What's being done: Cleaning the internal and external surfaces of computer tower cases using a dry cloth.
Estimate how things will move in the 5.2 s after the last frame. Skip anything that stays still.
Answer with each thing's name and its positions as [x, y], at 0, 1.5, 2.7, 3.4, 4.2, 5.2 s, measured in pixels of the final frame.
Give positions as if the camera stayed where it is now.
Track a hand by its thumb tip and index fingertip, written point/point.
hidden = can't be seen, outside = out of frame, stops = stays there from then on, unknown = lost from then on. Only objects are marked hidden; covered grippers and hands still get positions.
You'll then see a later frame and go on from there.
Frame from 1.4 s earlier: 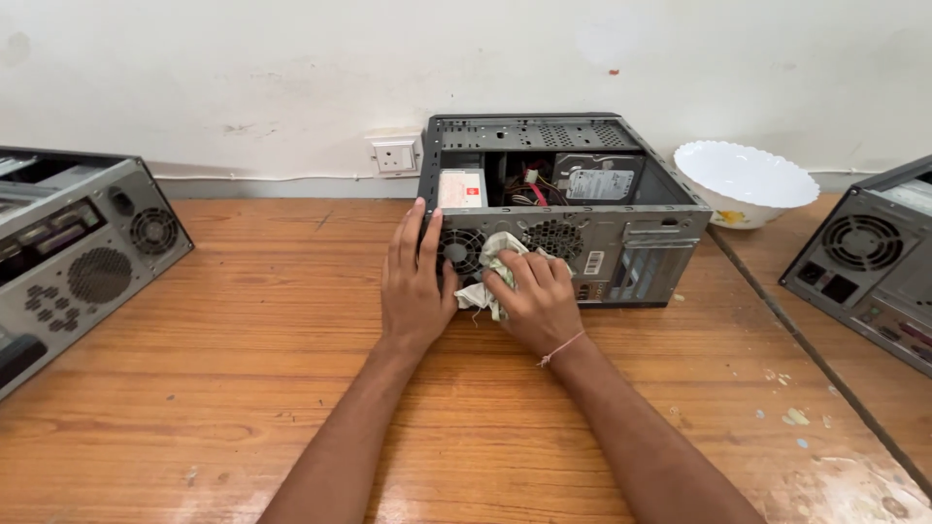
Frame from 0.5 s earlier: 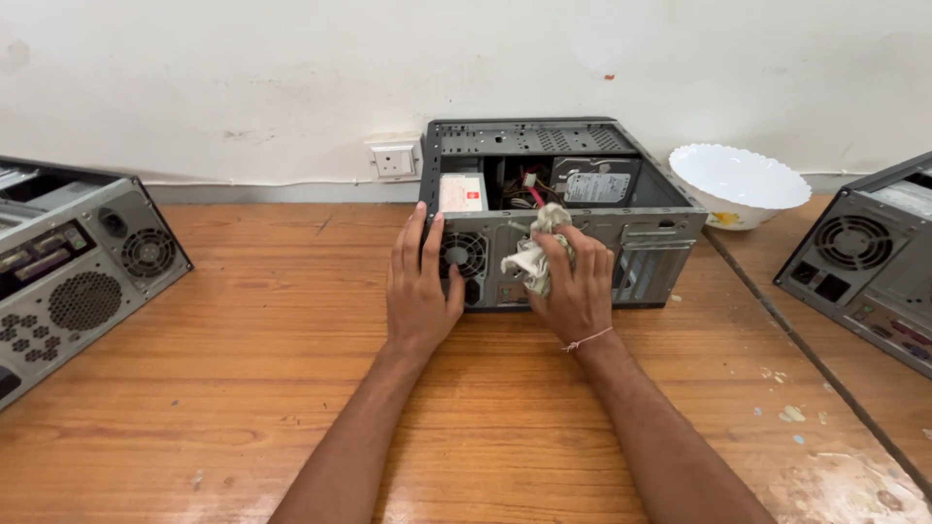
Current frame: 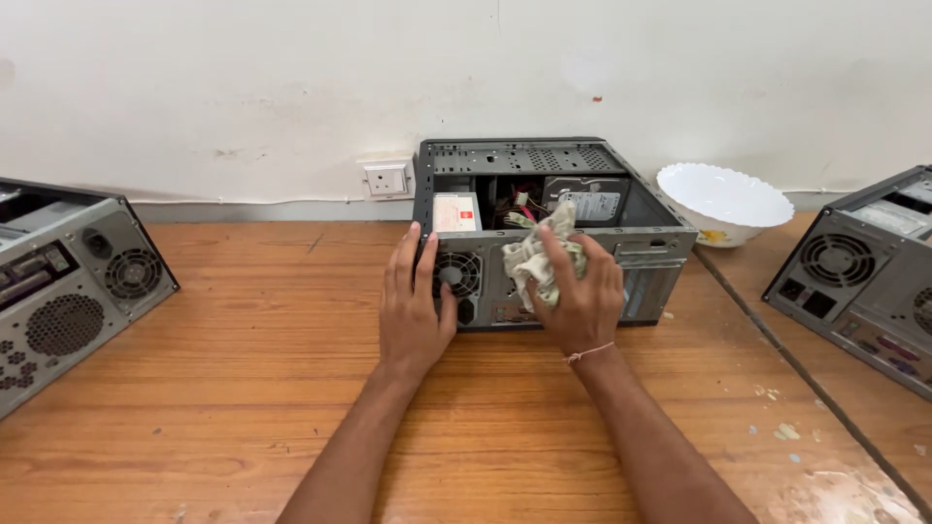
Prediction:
crumpled off-white cloth: [540, 259] [495, 292] [488, 319] [472, 290] [507, 278] [538, 270]
left hand: [443, 285]/[432, 236] [421, 279]/[413, 232] [476, 320]/[489, 292] [478, 297]/[449, 248] [474, 318]/[465, 247] [476, 322]/[460, 250]
right hand: [522, 270]/[541, 234] [490, 305]/[499, 271] [485, 295]/[500, 260] [466, 331]/[452, 283] [490, 302]/[500, 265] [526, 282]/[550, 253]

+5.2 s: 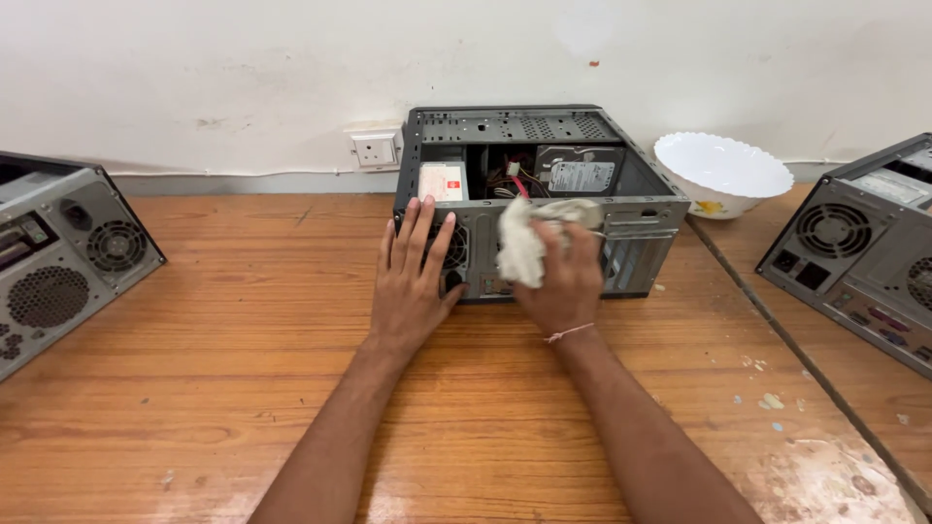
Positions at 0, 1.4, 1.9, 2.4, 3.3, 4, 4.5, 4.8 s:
crumpled off-white cloth: [532, 239] [476, 231] [441, 255] [432, 289] [460, 271] [459, 248] [473, 257] [444, 245]
left hand: [469, 293]/[452, 218] [399, 250]/[396, 209] [381, 246]/[384, 214] [387, 243]/[385, 217] [409, 250]/[382, 221] [483, 288]/[461, 224] [476, 300]/[463, 248] [444, 270]/[418, 229]
right hand: [520, 251]/[544, 221] [468, 263]/[466, 233] [455, 289]/[441, 261] [445, 298]/[436, 281] [466, 290]/[476, 261] [462, 301]/[463, 242] [513, 269]/[502, 221] [527, 256]/[504, 218]

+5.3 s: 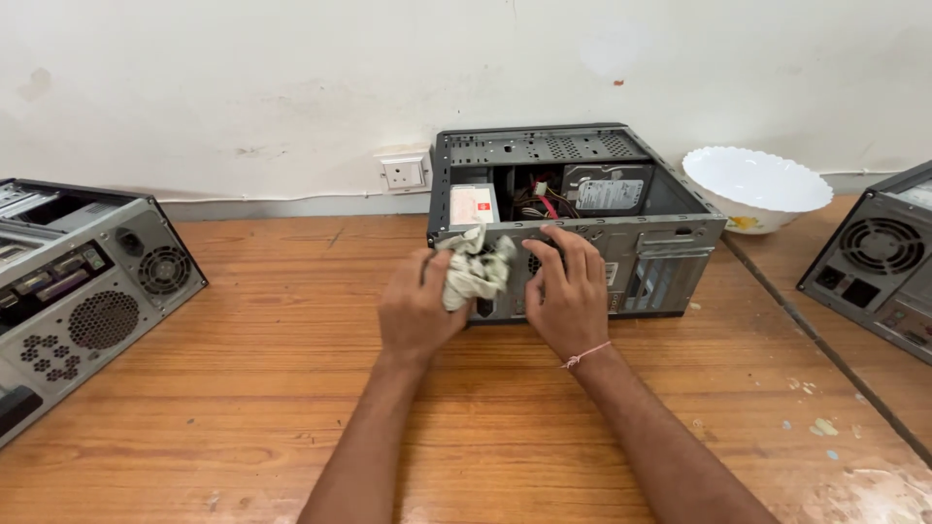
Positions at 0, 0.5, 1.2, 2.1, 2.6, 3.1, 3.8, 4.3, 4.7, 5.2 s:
crumpled off-white cloth: [475, 268] [503, 296] [460, 264] [483, 277] [492, 296] [525, 264] [500, 278] [495, 274] [480, 301] [540, 256]
left hand: [468, 285]/[443, 251] [498, 320]/[497, 279] [460, 283]/[426, 246] [473, 272]/[409, 219] [470, 280]/[407, 229] [468, 280]/[408, 230] [467, 280]/[415, 233] [447, 262]/[418, 241] stops
right hand: [546, 272]/[533, 241] [543, 272]/[533, 244] [530, 276]/[522, 243] [486, 304]/[494, 266] [481, 302]/[489, 280] [506, 292]/[523, 252] [494, 292]/[485, 273] [482, 299]/[477, 274] [472, 320]/[472, 288] [526, 268]/[544, 239]

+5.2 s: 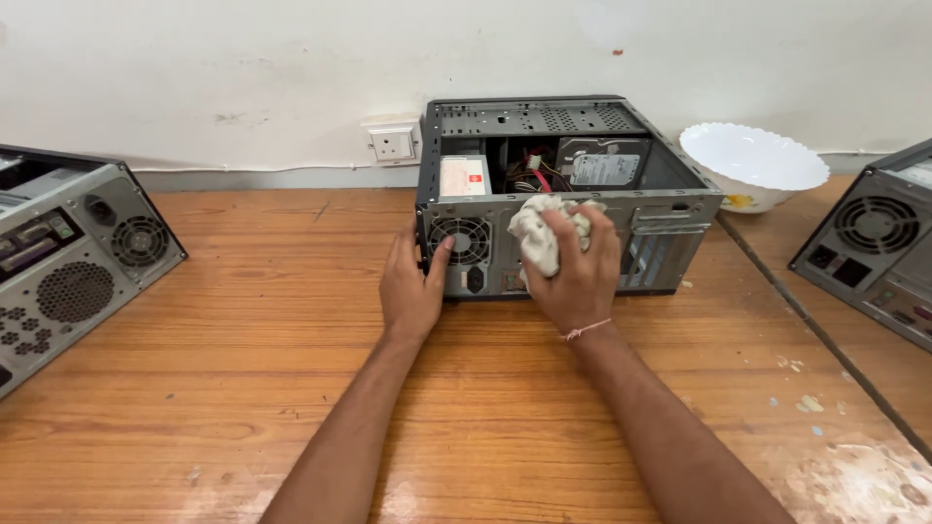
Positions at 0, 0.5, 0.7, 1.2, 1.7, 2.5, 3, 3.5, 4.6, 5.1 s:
crumpled off-white cloth: [545, 233] [522, 238] [501, 257] [551, 221] [580, 218] [705, 193] [562, 255] [539, 248] [727, 119] [682, 179]
left hand: [449, 238]/[420, 218] [439, 237]/[416, 214] [438, 236]/[416, 218] [437, 235]/[414, 215] [441, 241]/[403, 199] [543, 195]/[501, 206] [527, 188]/[491, 159] [532, 192]/[498, 172] [541, 190]/[505, 187] [545, 204]/[503, 220]
right hand: [529, 246]/[549, 215] [506, 256]/[520, 220] [492, 281]/[500, 244] [544, 233]/[557, 202] [560, 229]/[576, 203] [701, 175]/[731, 166] [566, 287]/[569, 262] [549, 283]/[553, 258] [724, 90]/[760, 88] [665, 188]/[689, 159]

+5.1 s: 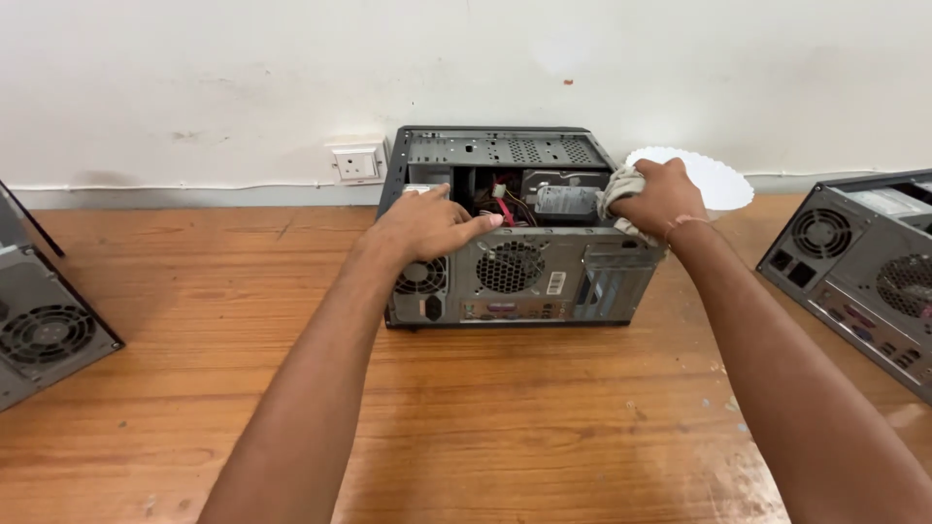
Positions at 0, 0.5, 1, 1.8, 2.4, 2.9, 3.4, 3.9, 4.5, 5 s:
crumpled off-white cloth: [626, 196] [644, 237] [585, 161] [575, 98] [524, 135] [465, 156] [466, 153] [545, 146] [609, 141] [514, 142]
open gray computer tower case with red cable: [520, 230] [525, 272] [517, 247] stops
left hand: [496, 222]/[461, 236] [452, 231]/[419, 187] [468, 237]/[420, 204] [464, 234]/[425, 210] [464, 227]/[427, 205] [463, 226]/[433, 200] [465, 224]/[437, 197] [463, 221]/[435, 195] [462, 218]/[442, 190] [465, 215]/[441, 189]
right hand: [610, 205]/[633, 178] [632, 235]/[645, 228] [568, 142]/[592, 136] [585, 109]/[592, 63] [543, 165]/[536, 138] [463, 173]/[482, 156] [487, 169]/[468, 157] [548, 151]/[566, 143] [532, 169]/[546, 162] [520, 152]/[537, 146]

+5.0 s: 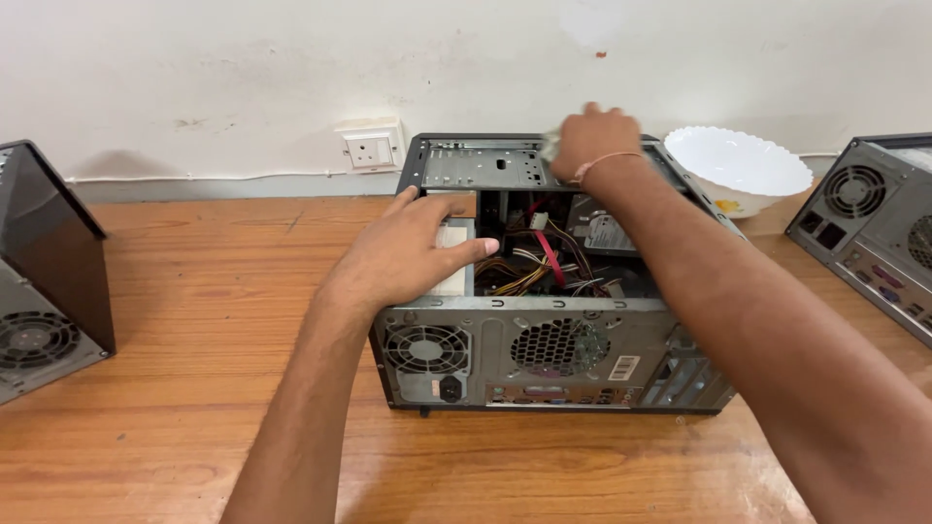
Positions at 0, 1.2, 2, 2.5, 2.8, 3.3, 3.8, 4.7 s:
crumpled off-white cloth: [552, 144] [491, 148] [572, 133] [550, 152] [502, 146] [515, 152] [532, 155] [521, 149]
left hand: [498, 250]/[468, 211] [491, 250]/[466, 212] [492, 263]/[470, 207] [566, 188]/[553, 109] [518, 168]/[502, 128] [518, 163]/[514, 145] [535, 178]/[535, 135] [553, 189]/[486, 74]
right hand: [559, 156]/[579, 148] [513, 162]/[501, 145] [579, 165]/[570, 143] [540, 157]/[566, 74] [580, 132]/[584, 96] [592, 164]/[589, 144] [585, 165]/[591, 143] [518, 145]/[506, 114]

